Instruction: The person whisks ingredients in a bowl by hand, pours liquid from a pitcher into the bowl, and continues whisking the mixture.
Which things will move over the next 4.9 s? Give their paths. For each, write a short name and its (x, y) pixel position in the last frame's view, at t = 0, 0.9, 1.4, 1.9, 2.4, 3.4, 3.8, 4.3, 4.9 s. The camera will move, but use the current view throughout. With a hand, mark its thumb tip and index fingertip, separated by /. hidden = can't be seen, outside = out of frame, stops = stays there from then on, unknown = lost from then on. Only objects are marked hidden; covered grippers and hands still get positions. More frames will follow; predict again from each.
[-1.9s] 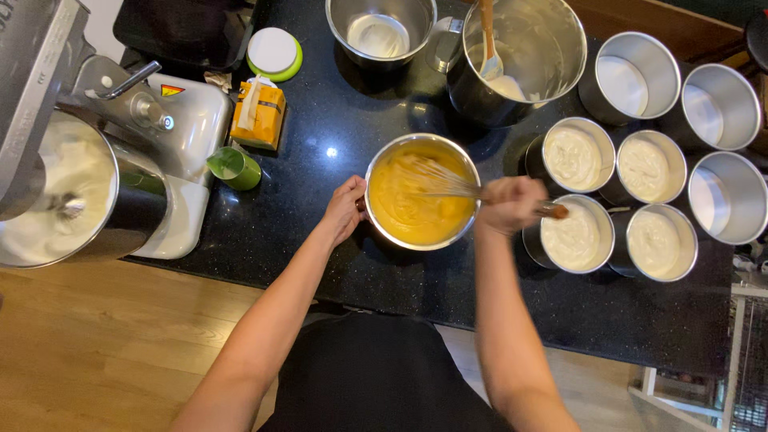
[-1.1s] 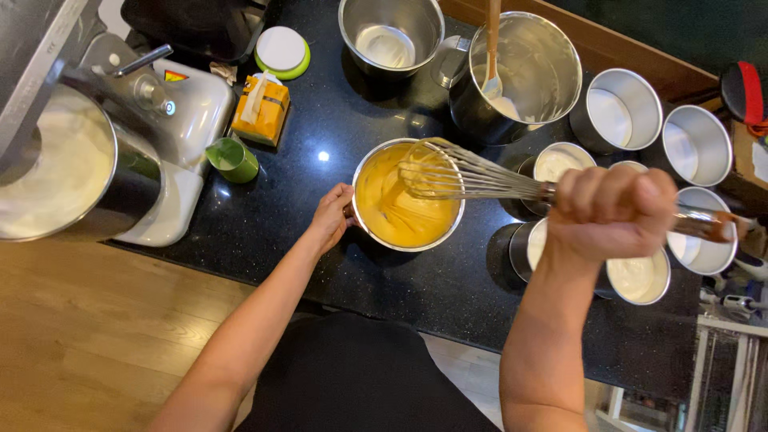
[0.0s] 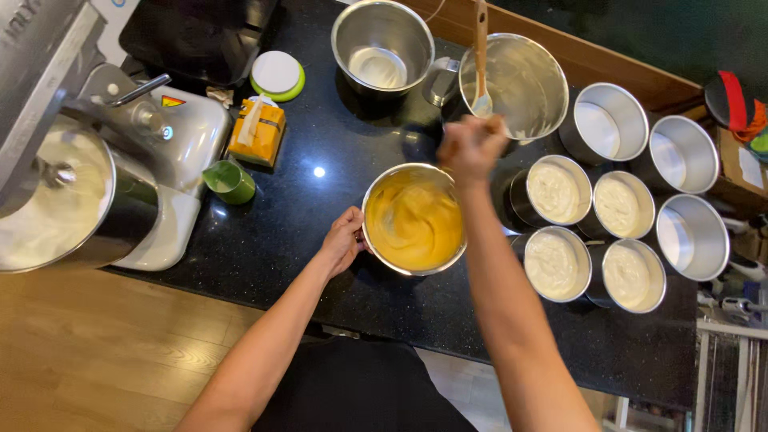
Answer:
wire whisk with wooden-tipped handle: (450, 174) (484, 189) (476, 207) (494, 205) (485, 221) (451, 257) stops
small green measuring cup: (229, 181) (229, 181) (229, 181) (229, 181) (229, 181) (225, 288) (32, 387) outside (39, 74)
steel bowl of yellow batter: (415, 220) (429, 229) (418, 207) (423, 232) (409, 234) (422, 242) stops
left hand: (360, 212)/(362, 220) (368, 222)/(370, 229) (359, 208)/(362, 216) (362, 226)/(364, 233) (343, 226)/(347, 232) (246, 289)/(202, 274) (58, 374)/(8, 377) outside (48, 93)/(50, 56)
right hand: (456, 127)/(474, 130) (511, 162)/(518, 180) (500, 166)/(513, 184) (521, 169)/(530, 188) (516, 194)/(521, 216) (274, 197)/(297, 184) (266, 212)/(283, 212) outside/(3, 283) (81, 141)/(114, 143)

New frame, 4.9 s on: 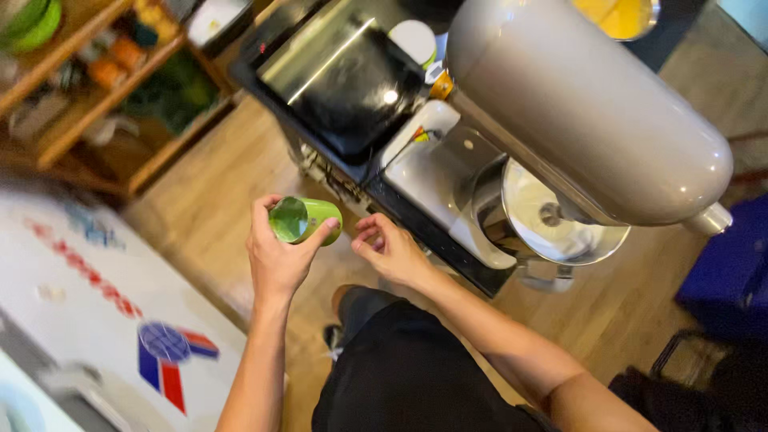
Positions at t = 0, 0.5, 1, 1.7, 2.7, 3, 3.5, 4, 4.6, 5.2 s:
small green measuring cup: (304, 221) (367, 66) (405, 20) (517, 105) hidden hidden hidden hidden hidden hidden
left hand: (335, 220)/(286, 200) (382, 85)/(372, 33) outside outside outside outside (478, 120)/(485, 126) (654, 332)/(653, 317) outside (752, 185)/(727, 182)
right hand: (356, 248)/(361, 227) (357, 97)/(384, 64) (385, 15)/(414, 28) (505, 97)/(508, 114) outside outside (481, 197)/(487, 197) (740, 345)/(736, 336) (762, 242)/(745, 235) (719, 47)/(698, 46)

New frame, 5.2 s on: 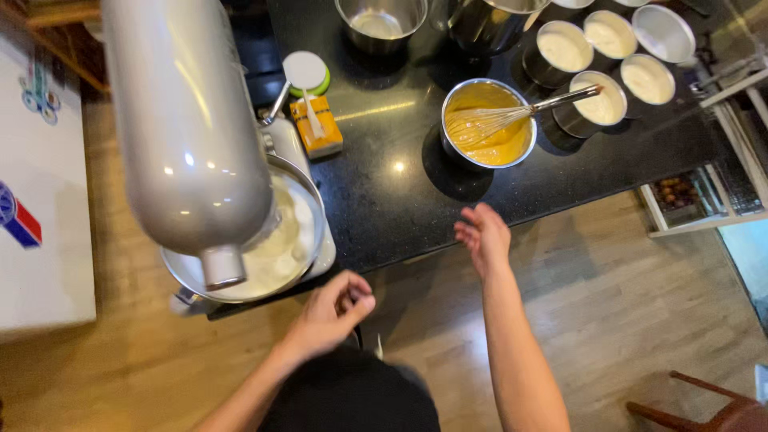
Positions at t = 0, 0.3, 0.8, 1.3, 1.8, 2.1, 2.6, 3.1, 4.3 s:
steel bowl of yellow batter: (487, 124) (500, 113) (475, 123) (480, 116) stops
steel mixer bowl of whipped egg whites: (250, 234) (250, 234) (250, 234) (250, 234) (277, 207) (269, 203) stops
left hand: (370, 301)/(365, 291) (384, 247)/(378, 243) (309, 274)/(300, 275) (299, 270)/(192, 270) (307, 255)/(182, 245) (309, 253)/(184, 241) (304, 257)/(181, 237) (302, 258)/(182, 242) (297, 259)/(179, 241)
right hand: (479, 207)/(480, 203) (546, 142)/(535, 143) (532, 126)/(508, 133) (433, 186)/(431, 192) (297, 125)/(295, 127) (284, 106)/(283, 117) (281, 110)/(285, 117) (269, 114)/(277, 125) (270, 112)/(279, 124)

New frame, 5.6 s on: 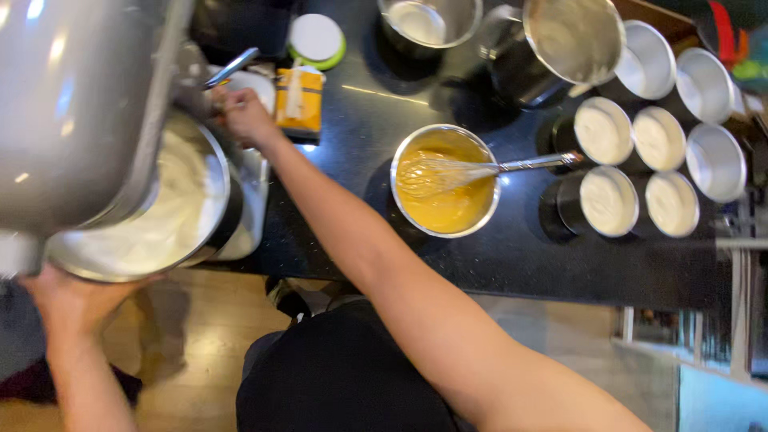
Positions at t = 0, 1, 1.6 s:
steel mixer bowl of whipped egg whites: (144, 198) (162, 213) (144, 205)
left hand: (144, 275)/(77, 235) (146, 253)/(106, 243) (314, 272)/(306, 260)
right hand: (218, 87)/(229, 99) (230, 114)/(238, 126) (493, 235)/(487, 235)

